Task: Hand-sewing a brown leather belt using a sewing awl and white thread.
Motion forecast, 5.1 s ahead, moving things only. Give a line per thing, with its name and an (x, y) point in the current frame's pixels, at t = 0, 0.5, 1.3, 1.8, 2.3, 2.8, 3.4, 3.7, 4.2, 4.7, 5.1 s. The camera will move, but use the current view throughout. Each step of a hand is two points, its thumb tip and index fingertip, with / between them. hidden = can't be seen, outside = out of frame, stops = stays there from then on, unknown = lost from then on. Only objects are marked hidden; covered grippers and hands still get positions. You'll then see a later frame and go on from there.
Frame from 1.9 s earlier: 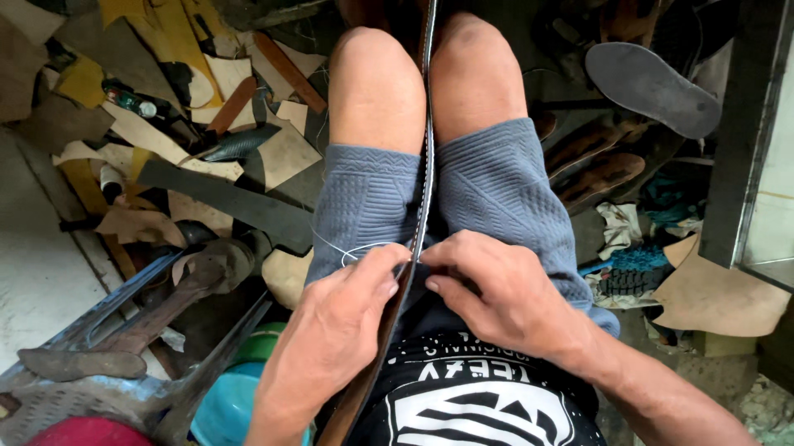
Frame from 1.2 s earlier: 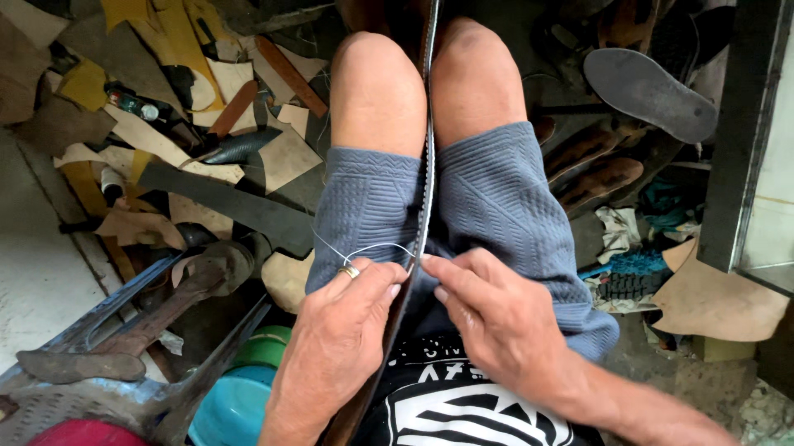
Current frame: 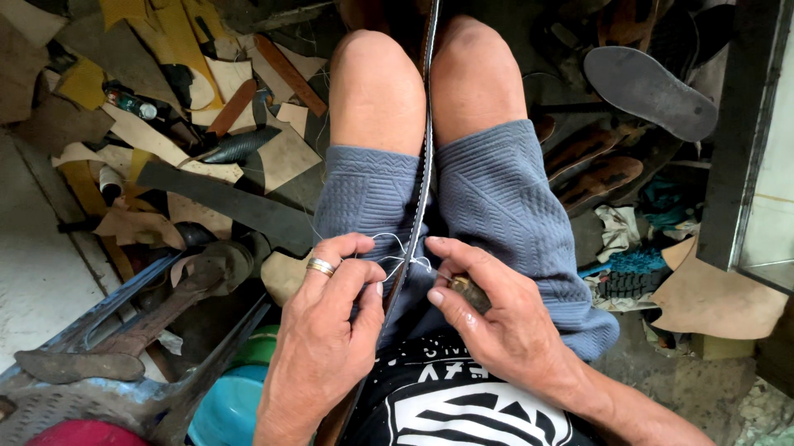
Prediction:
brown leather belt: (417, 229) (414, 228) (413, 233) (412, 233) (405, 231) (390, 230) (418, 230) (421, 229) (416, 229) stops
sewing awl: (463, 286) (457, 288) (449, 290) (451, 290) (439, 289) (446, 284) (454, 278) (457, 281) (462, 284) (467, 286) (471, 288)
white thread: (395, 253) (407, 324) (371, 261) (371, 259) (361, 260) (345, 260) (369, 273) (360, 245) (364, 239) (368, 240) (393, 251)
left hand: (372, 286)/(378, 280) (367, 297)/(385, 280) (393, 318)/(389, 277) (385, 307)/(393, 279) (381, 304)/(384, 278) (366, 302)/(369, 273) (346, 310)/(354, 314) (328, 292)/(342, 270) (383, 292)/(401, 262) (389, 287)/(402, 275) (382, 283)/(389, 280)
right hand: (436, 292)/(434, 242) (402, 425)/(386, 395) (422, 298)/(418, 270) (421, 296)/(414, 268) (417, 290)/(403, 268) (404, 283)/(386, 262) (427, 289)/(425, 268) (433, 290)/(429, 275) (425, 280)/(421, 266) (437, 294)/(422, 261) (446, 295)/(442, 250)

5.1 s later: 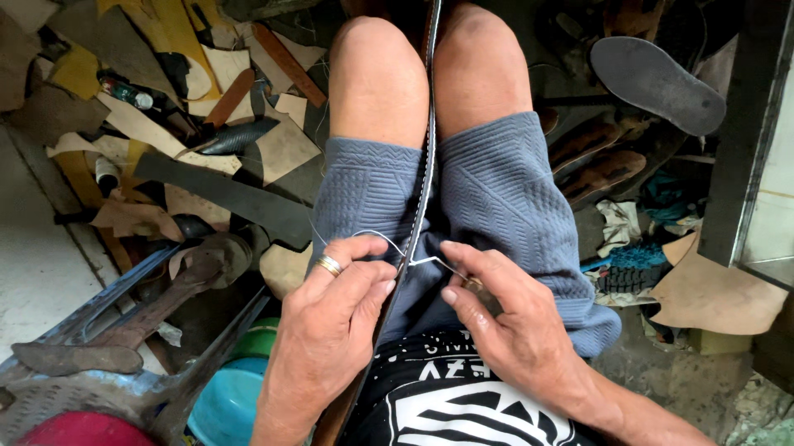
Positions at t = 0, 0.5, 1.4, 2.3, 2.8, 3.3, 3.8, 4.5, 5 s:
brown leather belt: (417, 227) (416, 227) (414, 227) (407, 237) (406, 243) (412, 225) (414, 230) (411, 233) (391, 230)
sewing awl: (474, 285) (468, 281) (457, 289) hidden hidden (450, 282) (453, 288) (448, 290) (435, 283)
white thread: (395, 247) (392, 247) (382, 248) (401, 350) (400, 368) (293, 283) (358, 251) (356, 253) (343, 252)
left hand: (383, 280)/(390, 277) (375, 281)/(381, 277) (355, 271)/(362, 254) (369, 291)/(380, 266) (364, 303)/(376, 296) (202, 362)/(210, 348) (389, 300)/(400, 277) (389, 300)/(396, 277) (370, 296)/(372, 273)
right hand: (448, 292)/(445, 246) (442, 287)/(440, 242) (429, 301)/(427, 244) outside/(381, 444) outside (418, 290)/(413, 267) (423, 293)/(416, 269) (420, 291)/(411, 270) (409, 285)/(386, 266)

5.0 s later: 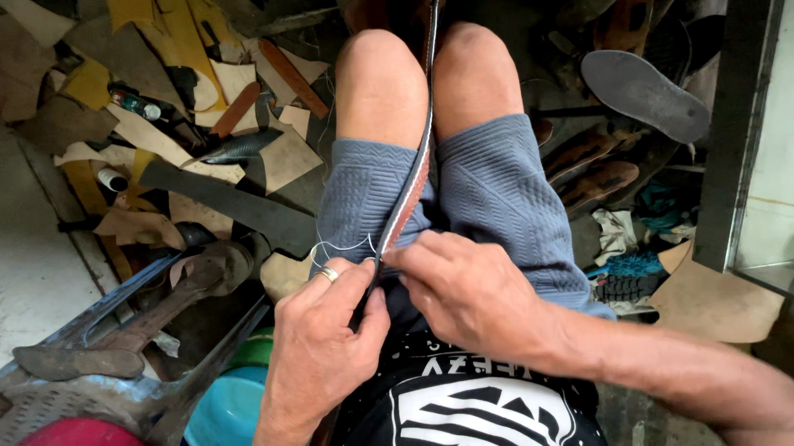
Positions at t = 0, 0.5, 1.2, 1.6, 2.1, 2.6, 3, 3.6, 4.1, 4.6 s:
brown leather belt: (393, 225) (399, 222) (420, 227) (422, 223) (427, 195) (430, 194) (428, 195) (426, 200) (423, 201) (419, 206)
sewing awl: (436, 277) (423, 271) (455, 278) (434, 269) hidden hidden hidden (471, 254) (463, 260) (455, 267)
white thread: (347, 247) (346, 244) (359, 257) (385, 268) (409, 225) (406, 241) (417, 227) (425, 230) (409, 236) (396, 261)
left hand: (373, 289)/(375, 266) (367, 288)/(369, 268) (256, 266)/(233, 220) (356, 283)/(362, 287) (389, 240)/(408, 227) (393, 255)/(410, 230) (395, 251)/(412, 230) (389, 247)/(410, 228) (377, 253)/(398, 235) (349, 295)/(362, 317)
right hand: (411, 279)/(389, 260) (404, 278)/(398, 262) (426, 289)/(427, 261) (427, 283)/(429, 263) (434, 242)/(427, 225) (437, 252)/(428, 227) (445, 258)/(428, 224) (444, 260)/(445, 213) (423, 290)/(417, 244) (427, 269)/(420, 241)

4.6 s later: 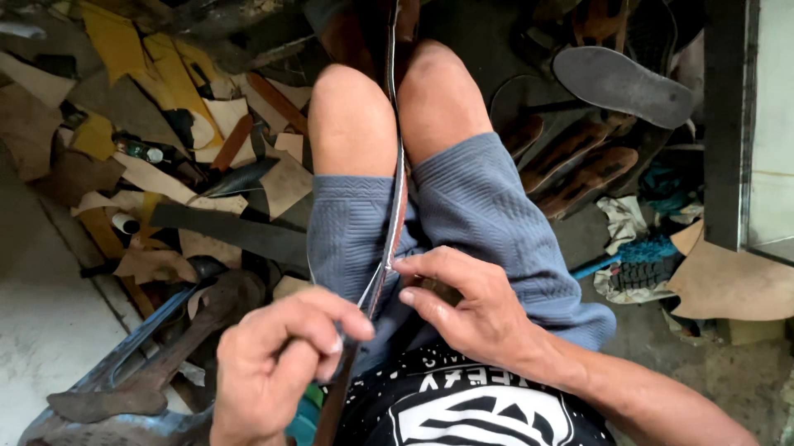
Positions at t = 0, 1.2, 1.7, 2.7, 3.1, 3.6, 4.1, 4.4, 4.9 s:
sewing awl: (434, 287) (434, 284) (423, 276) (401, 259) (421, 269) (445, 280) (440, 283) (437, 282) (434, 287)
white thread: (368, 292) (371, 260) (352, 257) (382, 257) (371, 255) (393, 260) (391, 262) (382, 258) (388, 285)
left hand: (326, 330)/(338, 352) (377, 298)/(377, 280) (357, 295)/(355, 291) (369, 289)/(380, 267) (370, 282)/(385, 266) (364, 283)/(379, 260) (360, 282)/(376, 258) (360, 285)/(372, 264) (333, 325)/(345, 345)
right hand: (407, 292)/(397, 266) (406, 287)/(394, 264) (385, 276)/(380, 262) (407, 275)/(401, 261) (423, 288)/(407, 259) (419, 289)/(414, 247) (418, 295)/(411, 249) (413, 295)/(406, 247) (401, 335)/(390, 304)

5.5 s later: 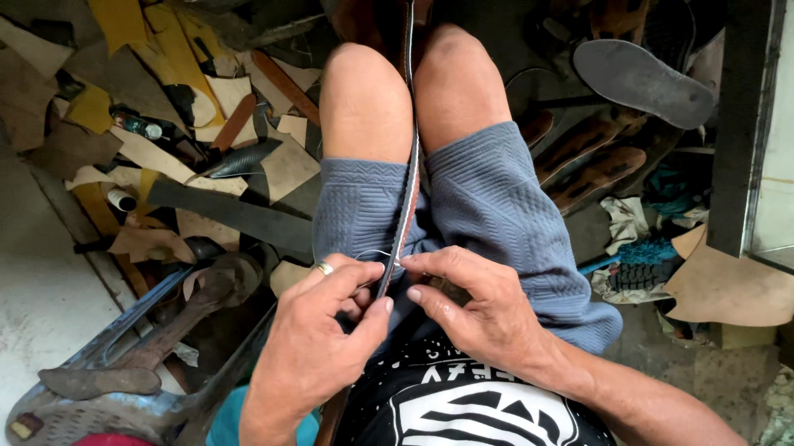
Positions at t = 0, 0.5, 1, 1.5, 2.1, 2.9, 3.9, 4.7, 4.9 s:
brown leather belt: (403, 227) (401, 228) (392, 228) (393, 227) (387, 223) (389, 221) (406, 229) (400, 226) (397, 223)
sewing awl: (440, 286) (437, 286) (425, 285) (427, 278) (423, 269) (419, 259) hidden (426, 264) (423, 261)
white thread: (376, 253) (373, 250) (364, 245) (365, 243) (358, 244) (360, 244) (382, 260) (371, 254) (371, 250)
left hand: (383, 301)/(385, 270) (378, 300)/(384, 274) (373, 294)/(375, 275) (369, 293)/(376, 274) (358, 293)/(363, 273) (370, 294)/(371, 274) (398, 302)/(395, 287) (383, 296)/(382, 278) (388, 294)/(383, 264)
right hand: (412, 292)/(406, 263) (410, 291)/(401, 264) (407, 281)/(389, 257) (408, 281)/(391, 257) (402, 279)/(384, 261) (399, 281)/(386, 268) (421, 282)/(399, 261) (403, 286)/(386, 265) (404, 281)/(387, 259)

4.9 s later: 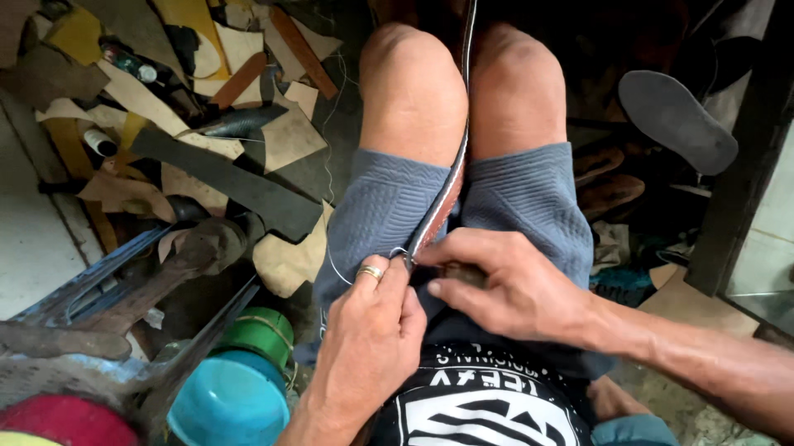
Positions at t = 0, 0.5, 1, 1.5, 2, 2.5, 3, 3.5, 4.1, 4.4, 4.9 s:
brown leather belt: (429, 227) (446, 230) (439, 230) (449, 237) (452, 234) (450, 237) (447, 236) (445, 237) (445, 237) (445, 236) (451, 242)
sewing awl: (458, 271) (476, 293) (469, 289) (482, 295) (470, 284) (458, 274) (488, 293) (485, 295) (484, 293) (481, 296) hidden
white thread: (398, 250) (413, 260) (412, 262) (409, 281) (424, 285) (418, 270) (441, 272) (436, 273) (437, 272) (435, 272) (445, 335)
left hand: (411, 298)/(409, 267) (422, 298)/(430, 270) (421, 300)/(426, 273) (382, 310)/(388, 304) (406, 305)/(427, 281) (409, 302)/(432, 275) (406, 298)/(423, 270) (403, 296)/(418, 266) (404, 294)/(416, 268) (402, 294)/(416, 269) (384, 323)/(412, 326)
right hand: (435, 290)/(418, 264) (453, 298)/(443, 273) (444, 294)/(436, 274) (459, 306)/(457, 283) (451, 287)/(450, 277) (468, 284)/(459, 259) (474, 287)/(468, 252) (465, 292)/(464, 259) (465, 290)/(466, 255) (461, 292)/(462, 257) (452, 407)/(437, 398)

